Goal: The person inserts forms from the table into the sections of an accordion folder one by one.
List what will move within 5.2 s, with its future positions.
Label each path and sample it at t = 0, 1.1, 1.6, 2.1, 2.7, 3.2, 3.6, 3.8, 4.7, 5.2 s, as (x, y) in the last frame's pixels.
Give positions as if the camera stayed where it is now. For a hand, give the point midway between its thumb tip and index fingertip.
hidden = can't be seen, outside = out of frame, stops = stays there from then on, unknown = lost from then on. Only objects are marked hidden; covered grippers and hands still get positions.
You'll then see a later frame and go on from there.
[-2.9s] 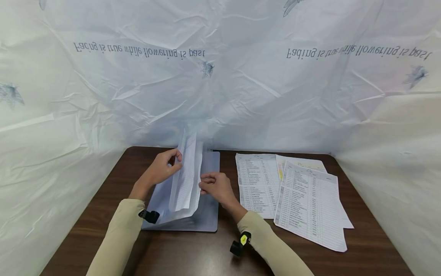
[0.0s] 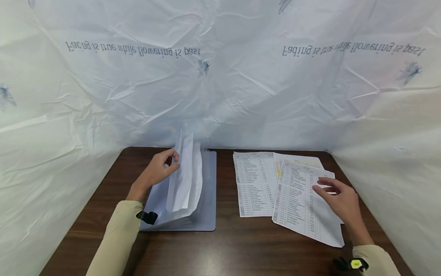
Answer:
right hand: (321, 184) (341, 203) (341, 206) (339, 207) (340, 210) (340, 210) (341, 209) (342, 209) (346, 204) (346, 200)

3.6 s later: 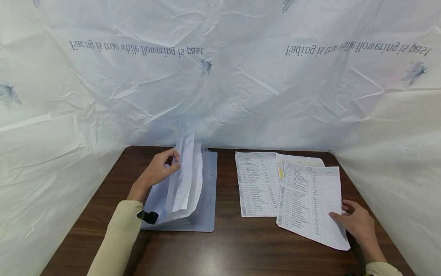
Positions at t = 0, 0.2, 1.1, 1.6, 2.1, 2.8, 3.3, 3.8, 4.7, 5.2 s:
white form with gray table: (311, 202) (311, 202) (311, 201) (313, 196) (313, 190) (306, 181) (294, 176) (284, 172) (262, 170) (251, 171)
right hand: (344, 211) (345, 211) (349, 206) (349, 202) (350, 198) (341, 191) (328, 185) (317, 181) (293, 177) (281, 177)

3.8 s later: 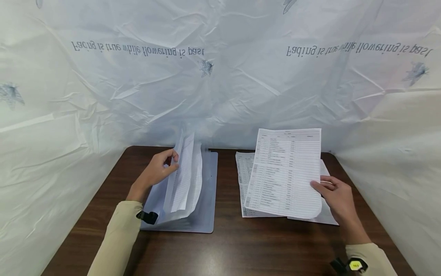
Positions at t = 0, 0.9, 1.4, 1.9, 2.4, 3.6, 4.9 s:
white form with gray table: (285, 172) (263, 170) (252, 171) (244, 171) (235, 174) (221, 177) (210, 181)
right hand: (318, 181) (294, 177) (282, 177) (273, 178) (265, 179) (250, 179) (234, 180)

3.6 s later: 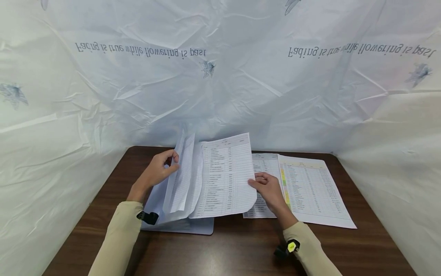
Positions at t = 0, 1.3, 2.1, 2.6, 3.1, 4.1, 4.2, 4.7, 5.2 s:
white form with gray table: (223, 177) (211, 181) (209, 182) (208, 182) (206, 183) stops
right hand: (251, 180) (236, 181) (225, 183) (220, 184) (213, 185) (203, 187) (204, 187) (216, 181) (243, 173)

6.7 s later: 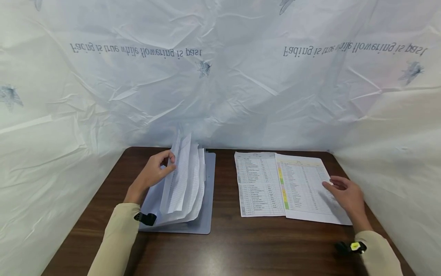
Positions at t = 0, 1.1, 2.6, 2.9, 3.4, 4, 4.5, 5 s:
form with yellow and green highlights: (311, 187) (311, 186) (310, 188) (310, 187) (307, 179) (297, 176) (283, 176) (266, 178)
right hand: (331, 182) (338, 192) (344, 193) (344, 192) (341, 187) (328, 181) (313, 179) (295, 180)

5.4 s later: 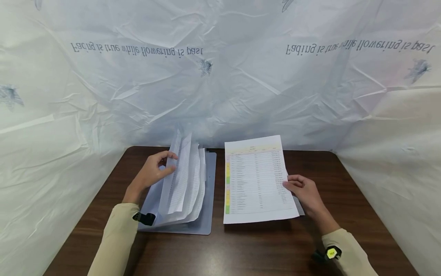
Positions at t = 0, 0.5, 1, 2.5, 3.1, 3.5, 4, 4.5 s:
form with yellow and green highlights: (257, 180) (248, 180) (241, 181) (226, 183) (220, 183) (219, 183) (216, 184) (214, 185)
right hand: (287, 182) (278, 183) (270, 184) (254, 184) (248, 184) (245, 185) (242, 186) (238, 186)

